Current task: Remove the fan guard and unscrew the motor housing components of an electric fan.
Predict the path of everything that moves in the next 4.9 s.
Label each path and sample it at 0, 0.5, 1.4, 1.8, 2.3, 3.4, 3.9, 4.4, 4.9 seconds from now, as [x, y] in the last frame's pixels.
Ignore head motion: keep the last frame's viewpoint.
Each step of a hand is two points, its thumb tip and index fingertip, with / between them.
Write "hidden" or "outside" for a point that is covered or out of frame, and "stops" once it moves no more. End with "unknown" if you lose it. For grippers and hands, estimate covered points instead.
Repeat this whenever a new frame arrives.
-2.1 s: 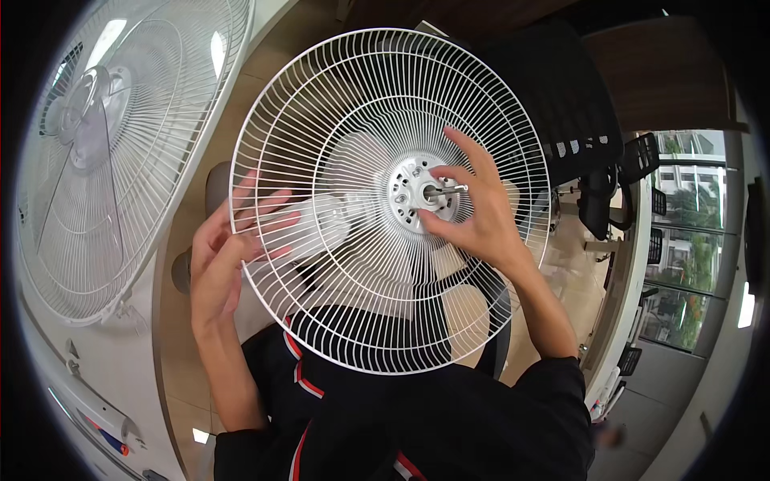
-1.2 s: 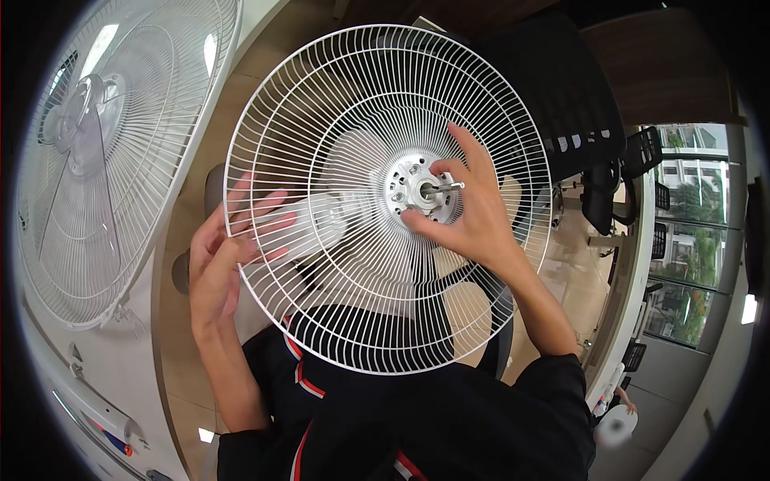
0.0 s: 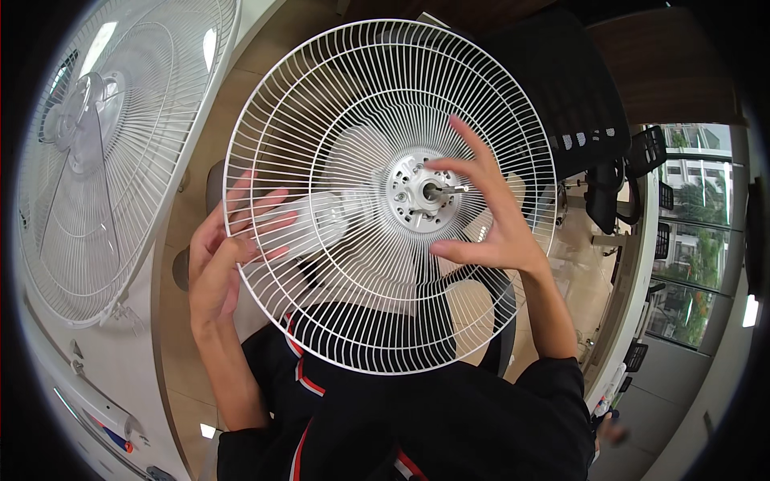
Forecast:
white plastic guard lock nut: [432, 191] [428, 187] [430, 188] [428, 189] [433, 189] [431, 118] [197, 143] [123, 163] [123, 163]
white fan motor housing with neck: [353, 208] [350, 207] [350, 208] [349, 210] [351, 210] [331, 219] [332, 224] [340, 211] [349, 210]
left hand: [249, 245]/[248, 177] [247, 244]/[249, 177] [250, 244]/[248, 177] [244, 247]/[246, 179] [250, 246]/[249, 179] [269, 241]/[268, 172] [269, 239]/[267, 176] [255, 245]/[252, 178] [255, 250]/[250, 181]
right hand: [431, 256]/[437, 170] [430, 230]/[461, 144] [429, 233]/[479, 129] [425, 238]/[483, 118] [429, 225]/[456, 138] [431, 182]/[436, 9] [199, 198]/[173, 136] [490, 154]/[507, 77] [424, 226]/[430, 159]

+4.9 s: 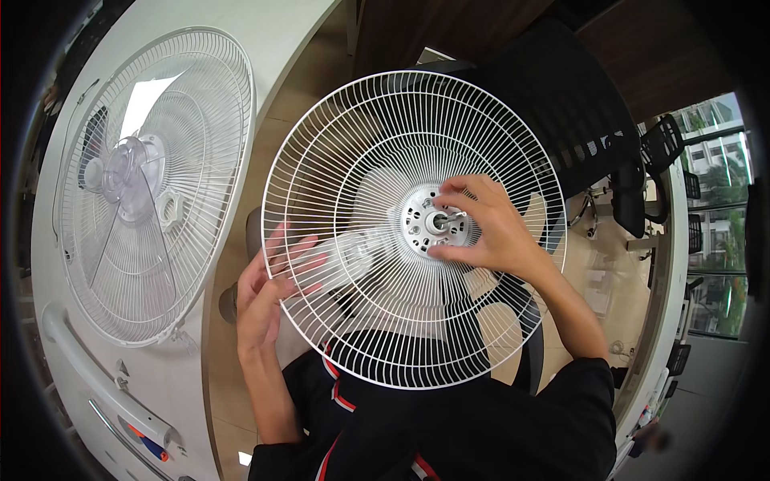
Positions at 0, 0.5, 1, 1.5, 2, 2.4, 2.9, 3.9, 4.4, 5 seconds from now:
white rear fan guard with perforated hub: [415, 228] [416, 230] [414, 229] [421, 231] [413, 213] [454, 176] [161, 163] [142, 207] [139, 196] [142, 193]
white fan motor housing with neck: [372, 247] [375, 246] [368, 248] [370, 249] [356, 248] [350, 251] [342, 257] [333, 256] [356, 246] [348, 249]
white front fan guard: [155, 184] [155, 184] [155, 184] [155, 184] [155, 184] [155, 184] [155, 184] [155, 184] [155, 184] [151, 206]
clear plastic fan blade: [128, 176] [128, 176] [128, 176] [128, 176] [128, 176] [128, 176] [128, 176] [128, 176] [128, 176] [130, 206]
left hand: [291, 285]/[285, 226] [284, 254]/[290, 232] [321, 277]/[317, 259] [339, 294]/[335, 281] [333, 287]/[330, 280] [313, 255]/[308, 253] [313, 255]/[299, 238] [312, 255]/[298, 240] [311, 261]/[301, 248] [307, 253]/[299, 246]
right hand: [440, 256]/[440, 195] [427, 281]/[434, 201] [564, 241]/[580, 217] [538, 304]/[517, 272] [553, 304]/[531, 268] [574, 290]/[561, 248] [274, 217]/[256, 167] [206, 230]/[235, 257] [218, 268]/[227, 252] [210, 270]/[207, 250]

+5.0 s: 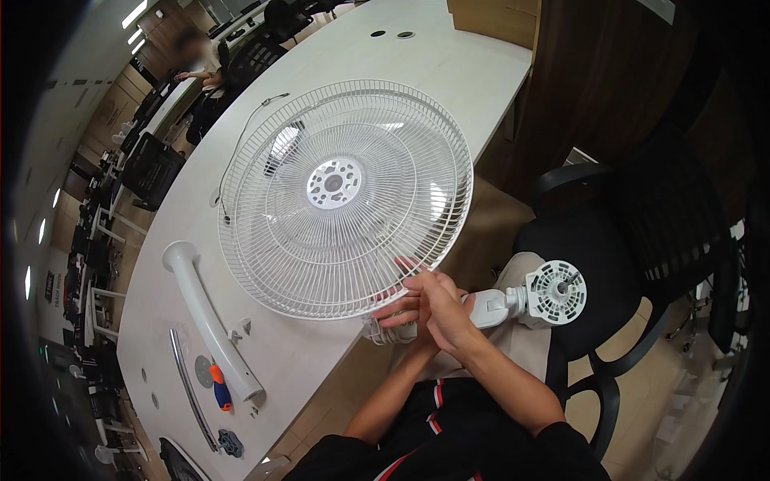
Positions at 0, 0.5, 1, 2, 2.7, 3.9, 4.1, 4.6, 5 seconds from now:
white rear fan guard with perforated hub: [344, 195] [379, 162] [407, 106] stops
white fan motor housing with neck: [503, 305] [514, 300] [496, 311] [510, 310] [498, 304] [521, 303] [527, 306] [518, 306] [531, 297]
white front fan guard: [345, 209] [380, 179] [409, 134] stops
clear plastic fan blade: [337, 198] [373, 168] hidden hidden hidden hidden hidden hidden hidden
orange and blue screwdriver: [218, 375] [218, 375] [218, 375] [218, 375] [218, 376] [507, 273] [507, 256] [510, 260] [518, 265]
left hand: [468, 300]/[461, 292] [466, 304]/[460, 289] [477, 302]/[471, 300] [485, 313]/[478, 298] [214, 392]/[204, 393] [507, 315]/[502, 291] [510, 281]/[511, 273] [509, 282]/[513, 279] [508, 286]/[515, 284]
right hand: [408, 276]/[396, 264] [441, 238]/[431, 249] [482, 196]/[480, 181] [556, 322]/[589, 275] [556, 306]/[582, 267] [530, 329]/[583, 279] [531, 332]/[586, 280] [519, 344]/[541, 311] [503, 321]/[517, 283]

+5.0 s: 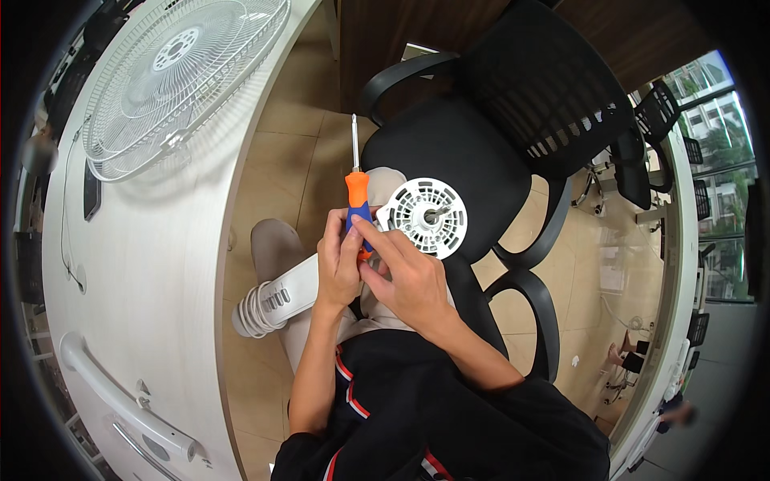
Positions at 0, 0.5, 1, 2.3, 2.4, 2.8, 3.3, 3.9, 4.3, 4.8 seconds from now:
white fan motor housing with neck: [390, 225] [391, 217] [383, 242] stops
orange and blue screwdriver: [357, 194] [353, 191] [627, 212] [471, 181] [470, 171] [485, 187] [473, 193] [480, 182] [479, 182] [476, 176]
left hand: [353, 224]/[365, 216] [348, 224]/[362, 211] [414, 260]/[383, 197] stops
right hand: [366, 266]/[359, 219] [366, 258]/[366, 212] [677, 309]/[673, 236] [512, 120]/[476, 142] [515, 107]/[475, 124] [508, 149]/[481, 182] [532, 154]/[521, 187] [515, 126]/[478, 168] [532, 127]/[494, 131] [535, 100]/[514, 105]

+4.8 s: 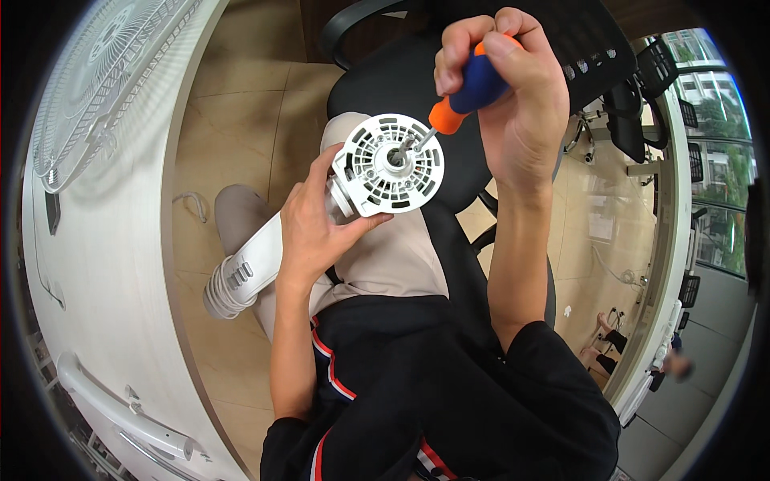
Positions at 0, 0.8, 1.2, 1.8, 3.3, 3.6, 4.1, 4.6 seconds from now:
orange and blue screwdriver: [454, 109] [449, 104] [458, 103] [454, 105] [450, 103] [446, 104] [452, 116] [442, 140]
right hand: [533, 9]/[502, 17] [465, 75]/[488, 24] [478, 76]/[504, 33] [491, 77]/[506, 29] [506, 67]/[517, 27] [441, 78]/[482, 13] [461, 93]/[500, 35] [499, 81]/[487, 114]

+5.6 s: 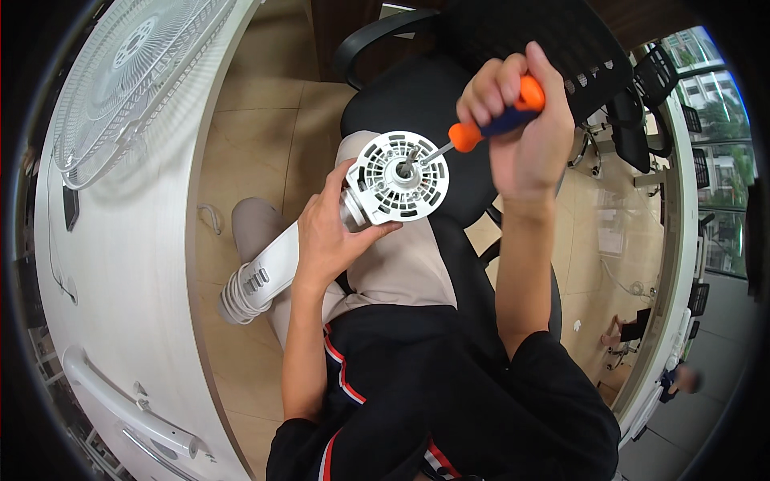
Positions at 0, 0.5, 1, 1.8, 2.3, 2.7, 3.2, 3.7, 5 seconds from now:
orange and blue screwdriver: [472, 133] [467, 130] [462, 123] [449, 131] [464, 124] stops
right hand: [528, 46]/[505, 100] [515, 44]/[509, 99] [510, 34]/[502, 84] [449, 64]/[477, 69] [527, 73]/[497, 45] [464, 92]/[504, 49] [512, 96]/[519, 53] [506, 100]/[518, 61] [494, 101]/[522, 69]

